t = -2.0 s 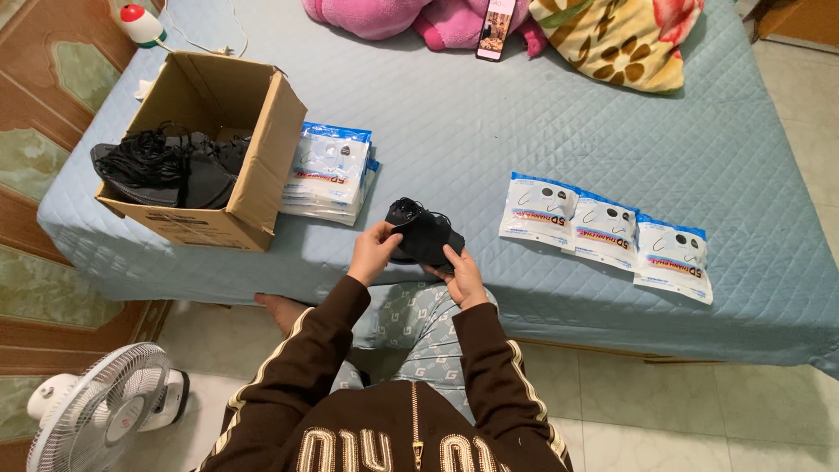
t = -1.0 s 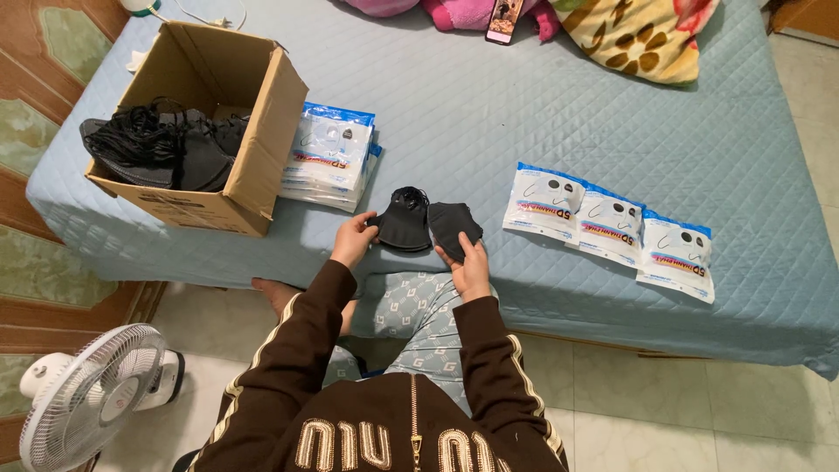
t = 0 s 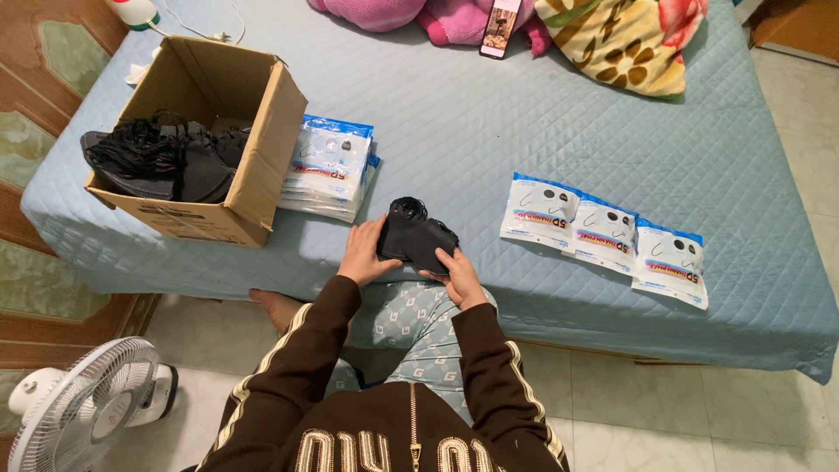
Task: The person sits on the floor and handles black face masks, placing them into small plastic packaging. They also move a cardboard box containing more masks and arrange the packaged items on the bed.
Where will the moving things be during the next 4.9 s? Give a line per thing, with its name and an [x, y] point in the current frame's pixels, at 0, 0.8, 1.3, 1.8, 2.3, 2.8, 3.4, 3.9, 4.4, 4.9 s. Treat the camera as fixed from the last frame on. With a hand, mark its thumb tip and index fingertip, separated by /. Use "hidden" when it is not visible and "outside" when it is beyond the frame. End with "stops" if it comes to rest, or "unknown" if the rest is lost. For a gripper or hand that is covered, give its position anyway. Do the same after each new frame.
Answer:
left hand: [403, 264]/[385, 213] [406, 262]/[401, 226] stops

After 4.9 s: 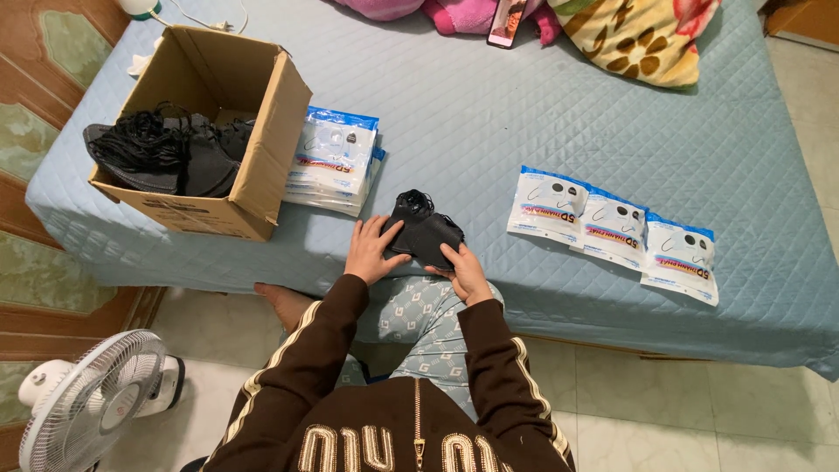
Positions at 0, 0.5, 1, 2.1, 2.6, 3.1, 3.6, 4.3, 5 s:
small bunch of black face masks: [434, 241] [440, 238] [454, 235] [442, 242] [469, 232] [455, 235] [439, 242] stops
left hand: [410, 258]/[403, 222] [409, 258]/[404, 221] [409, 259]/[401, 220] [409, 237]/[412, 231] [383, 226]/[384, 214] [376, 234]/[380, 224] [373, 229]/[375, 221] [368, 226]/[364, 217] [418, 242]/[409, 220]
right hand: [440, 242]/[440, 237] [445, 240]/[445, 234] [462, 238]/[464, 230] [458, 238]/[451, 235] [484, 234]/[478, 233] [471, 235]/[464, 232] [450, 240]/[446, 236] [458, 238]/[453, 234] [450, 240]/[447, 237]

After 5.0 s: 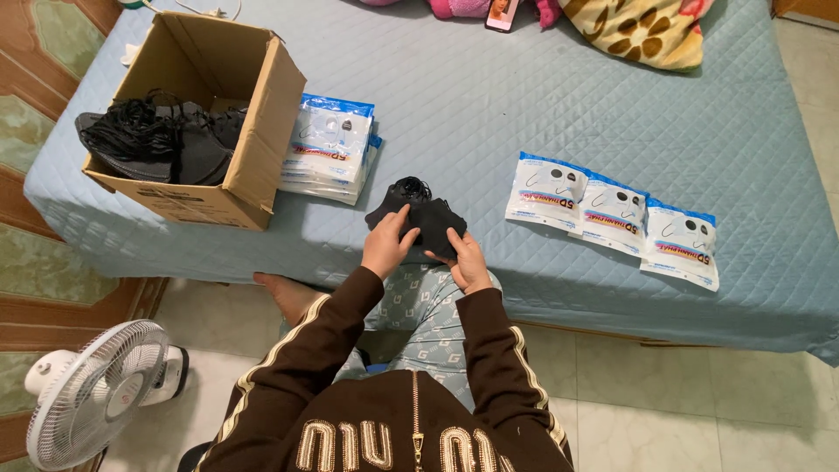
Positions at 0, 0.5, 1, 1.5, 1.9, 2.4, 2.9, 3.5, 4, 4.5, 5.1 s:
small bunch of black face masks: [439, 227] [439, 230] [460, 218] [451, 222] [442, 227] [436, 228] [440, 226] [437, 225] [436, 227] [436, 230] [449, 227]
left hand: [417, 229]/[408, 207] [414, 228]/[414, 219] [384, 205]/[384, 197] [372, 220]/[370, 210] [373, 219]/[373, 212] [372, 220]/[374, 213] [373, 218]/[373, 211] [405, 220]/[400, 199] [417, 228]/[406, 204] [412, 223]/[410, 221] [392, 209]/[392, 203]
right hand: [449, 227]/[446, 223] [449, 225]/[444, 222] [475, 220]/[469, 217] [467, 221]/[460, 217] [457, 223]/[451, 219] [450, 225]/[444, 222] [457, 223]/[449, 220] [454, 224]/[447, 222] [451, 223]/[444, 221] [446, 226]/[441, 225] [460, 220]/[453, 218]

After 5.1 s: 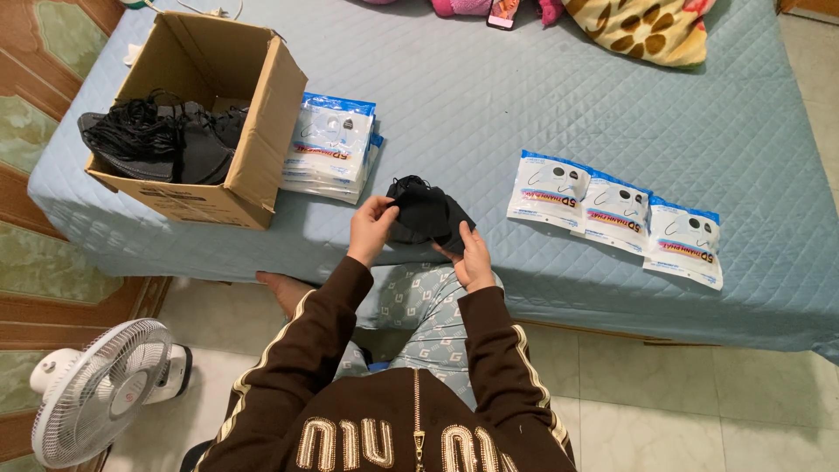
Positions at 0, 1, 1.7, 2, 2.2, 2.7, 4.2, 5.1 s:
small bunch of black face masks: [451, 226] [453, 221] [440, 224] [438, 226] [439, 228] [438, 231] [460, 219] [425, 235]
left hand: [395, 207]/[394, 202] [378, 221]/[374, 209] [411, 222]/[407, 197] [414, 225]/[411, 202] [416, 223]/[411, 207] [410, 223]/[411, 217] [378, 220]/[380, 206] [408, 226]/[412, 218]
right hand: [462, 219]/[455, 217] [469, 219]/[460, 216] [458, 222]/[449, 219] [454, 224]/[447, 221] [452, 224]/[444, 222] [454, 222]/[443, 221] [478, 220]/[470, 218] [441, 230]/[437, 221]

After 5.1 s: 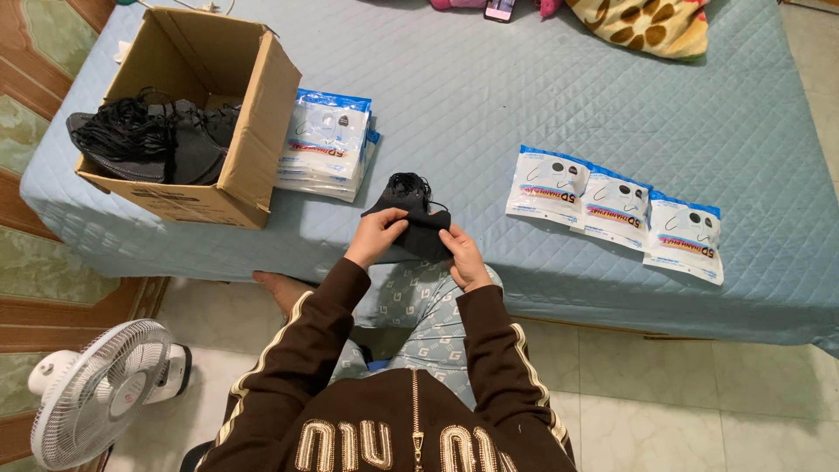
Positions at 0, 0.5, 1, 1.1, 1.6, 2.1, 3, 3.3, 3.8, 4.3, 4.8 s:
stack of black face masks: [402, 203] [406, 211] [406, 218] [408, 220] [415, 225] [410, 244] [347, 321] [333, 320] [284, 291] [284, 283] [288, 291]
white and blue plastic mask pouch: [326, 134] [326, 134] [326, 134] [326, 134] [326, 134] [326, 134] [326, 134] [326, 134] [326, 134] [328, 130] [366, 134]
left hand: [406, 223]/[410, 214] [386, 216]/[384, 201] [405, 229]/[387, 219] [406, 232]/[392, 219] [410, 237]/[404, 218] [404, 235]/[405, 225] [385, 307]/[377, 257] [371, 309]/[371, 262] [334, 292]/[330, 276] [321, 288]/[314, 275] [321, 292]/[318, 274]
right hand: [439, 227]/[435, 217] [443, 222]/[445, 211] [419, 242]/[434, 218] [417, 239]/[437, 213] [420, 233]/[432, 228] [434, 227]/[439, 236] [365, 285]/[377, 289] [352, 289]/[365, 292] [323, 193]/[325, 180] [317, 167]/[323, 165] [361, 159]/[366, 160]

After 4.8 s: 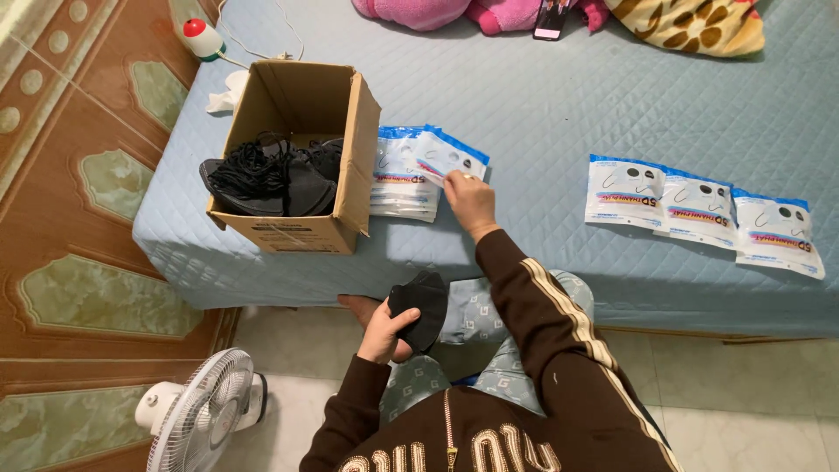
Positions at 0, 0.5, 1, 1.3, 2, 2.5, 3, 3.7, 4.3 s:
stack of black face masks: [419, 309] [451, 308] [451, 320] [455, 324] [465, 331] [468, 329] [461, 324] [468, 320] [472, 327]
white and blue plastic mask pouch: [450, 157] [456, 241] [489, 255] [497, 259] [509, 265] [508, 262] [501, 263] [501, 264] [490, 280]
left hand: [422, 311]/[416, 294] [450, 308]/[438, 294] [451, 318]/[444, 283] [456, 324]/[449, 281] [459, 327]/[458, 274] [472, 323]/[460, 275] [452, 319]/[448, 274] [468, 310]/[456, 276] [482, 296]/[484, 293]
right hand: [445, 181]/[450, 182] [457, 271]/[463, 273] [471, 287]/[473, 286] [479, 290]/[481, 289] [494, 301]/[502, 301] [490, 300]/[497, 303] [492, 300]/[498, 302] [489, 297]/[493, 297] [475, 302]/[478, 302]

